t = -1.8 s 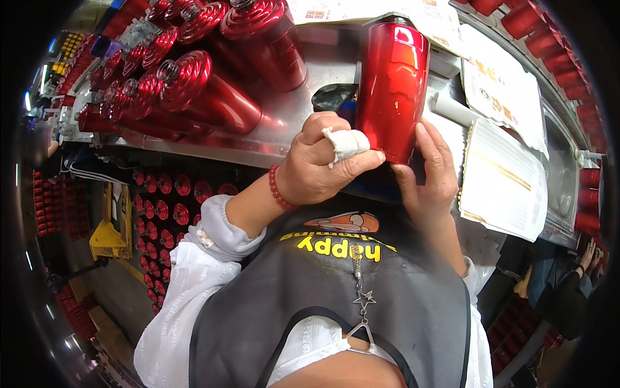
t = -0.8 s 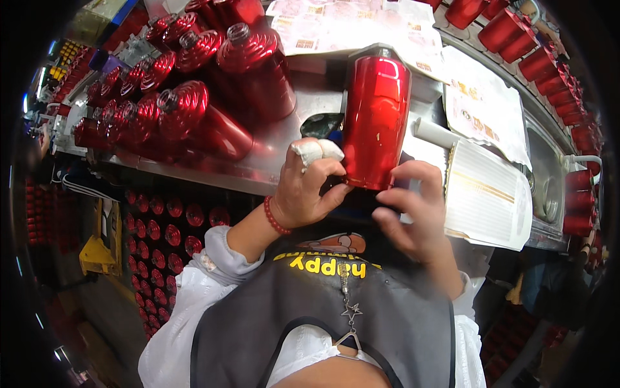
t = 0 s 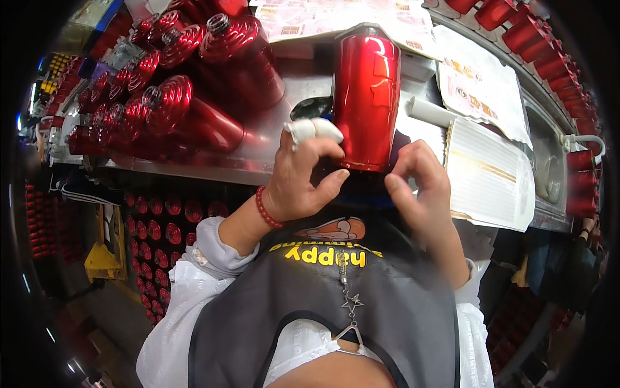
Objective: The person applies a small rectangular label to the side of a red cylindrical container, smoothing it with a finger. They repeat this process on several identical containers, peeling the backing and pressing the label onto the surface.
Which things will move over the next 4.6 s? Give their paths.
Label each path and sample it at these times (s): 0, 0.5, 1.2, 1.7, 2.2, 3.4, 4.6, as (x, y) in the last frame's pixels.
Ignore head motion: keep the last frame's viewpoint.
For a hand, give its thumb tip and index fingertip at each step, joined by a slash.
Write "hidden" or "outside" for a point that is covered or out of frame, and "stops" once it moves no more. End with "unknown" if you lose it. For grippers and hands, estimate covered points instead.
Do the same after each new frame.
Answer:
left hand: (342, 176)/(339, 157) (335, 172)/(355, 164) (323, 167)/(335, 160) (322, 174)/(331, 168) (335, 176)/(327, 127) (293, 189)/(290, 186) (364, 176)/(343, 100)
right hand: (386, 178)/(394, 173) (375, 174)/(390, 169) (378, 174)/(390, 167) (363, 178)/(361, 164) (446, 213)/(453, 223) outside (381, 171)/(389, 183)

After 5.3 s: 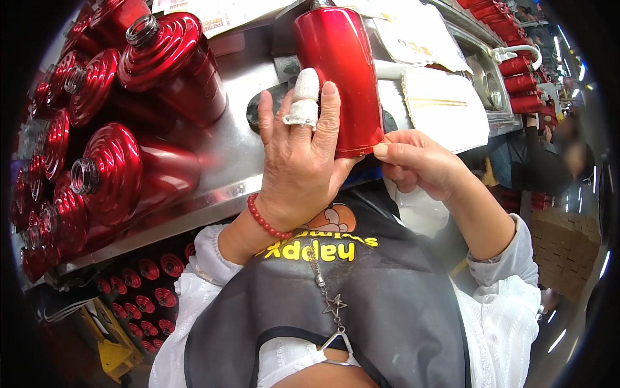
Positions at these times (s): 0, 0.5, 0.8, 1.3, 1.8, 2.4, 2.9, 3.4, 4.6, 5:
left hand: (353, 151)/(330, 80) (350, 151)/(330, 81) (353, 152)/(342, 81) (357, 152)/(350, 86) (354, 149)/(320, 73) (353, 147)/(344, 72) (351, 146)/(346, 72) (351, 146)/(341, 72) (340, 146)/(335, 73) (342, 147)/(336, 70)

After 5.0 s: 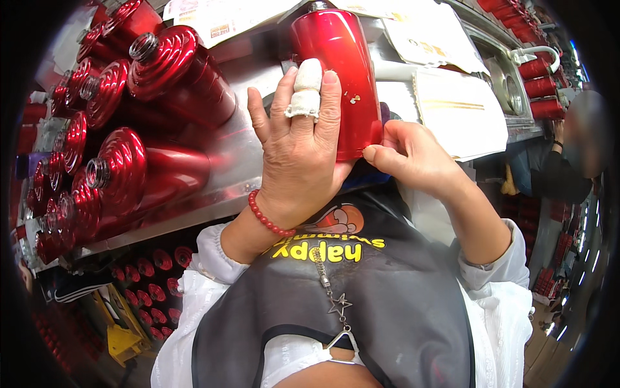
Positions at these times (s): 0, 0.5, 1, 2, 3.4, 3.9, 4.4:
left hand: (346, 150)/(333, 73) (351, 150)/(335, 75) (349, 149)/(331, 76) (350, 149)/(310, 73) (341, 133)/(349, 106) (341, 126)/(352, 100) (327, 162)/(310, 131)
right hand: (363, 153)/(384, 157) (379, 147)/(389, 154) (378, 149)/(388, 149) (373, 142)/(366, 125) (382, 124)/(377, 112) (383, 123)/(376, 110) (367, 175)/(356, 147)

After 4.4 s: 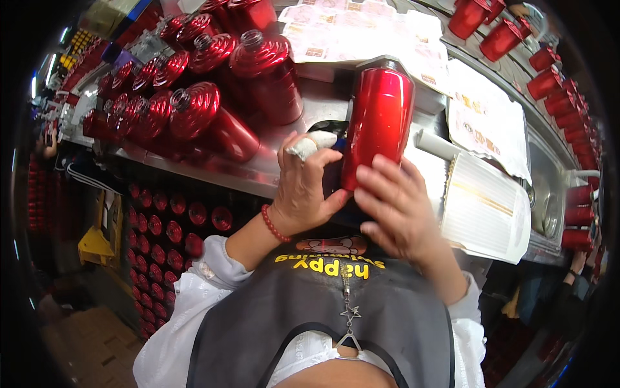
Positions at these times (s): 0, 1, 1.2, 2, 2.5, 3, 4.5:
left hand: (346, 192)/(341, 158) (355, 148)/(354, 142) (359, 150)/(359, 142) (345, 168)/(339, 134) (336, 192)/(321, 139) (363, 192)/(349, 124) (371, 194)/(356, 123)
right hand: (369, 215)/(369, 186) (455, 160)/(443, 157) (466, 154)/(454, 154) (449, 164)/(449, 157) (487, 214)/(485, 209) (391, 206)/(388, 197) (388, 204)/(396, 190)

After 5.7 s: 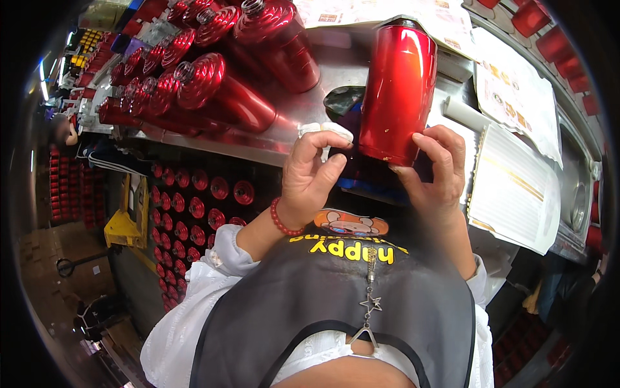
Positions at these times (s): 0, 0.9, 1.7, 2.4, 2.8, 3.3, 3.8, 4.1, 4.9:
red glossy bottle: (397, 93) (397, 94) (399, 94) (398, 94) (401, 95) (400, 97) (403, 97) (400, 96) (375, 90)
left hand: (342, 159)/(344, 142) (381, 195)/(400, 181) (367, 172)/(383, 152) (375, 153)/(371, 99) (385, 158)/(380, 104) (385, 162)/(384, 108) (385, 161)/(384, 108) (385, 161)/(376, 95) (365, 153)/(336, 88)
right hand: (391, 163)/(414, 135) (393, 163)/(412, 135) (404, 169)/(413, 141) (412, 169)/(418, 168) (410, 164)/(418, 189) (408, 164)/(414, 190) (407, 169)/(407, 183) (410, 182)/(410, 137) (577, 227)/(580, 221)

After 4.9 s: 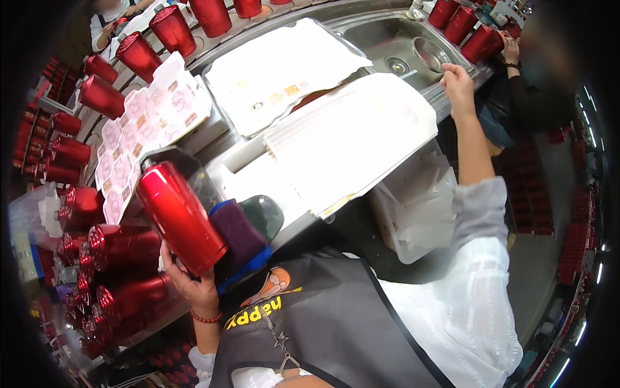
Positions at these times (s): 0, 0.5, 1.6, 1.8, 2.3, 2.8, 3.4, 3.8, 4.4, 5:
red glossy bottle: (180, 217) (172, 241) (180, 218) (181, 217) (191, 207) (176, 231) (243, 19) (255, 18) (259, 13) (245, 21)
small steel bowl: (431, 55) (434, 58) (423, 56) (428, 55) (404, 45) (310, 31) (298, 42) (290, 48) (304, 41) (296, 43)
left hand: (211, 262)/(165, 239) (195, 284)/(159, 267) (212, 264)/(160, 236) (182, 273)/(152, 223) (142, 187)/(170, 167) (114, 202)/(155, 171) outside outside outside outside/(206, 6)
right hand: (445, 74)/(443, 66) (431, 69)/(430, 65) (441, 66)/(441, 64) (446, 62)/(447, 61) (426, 61)/(428, 60) (330, 44)/(331, 43) (300, 34)/(299, 35) (296, 30)/(294, 33) (297, 31)/(298, 33) (290, 23)/(290, 28)

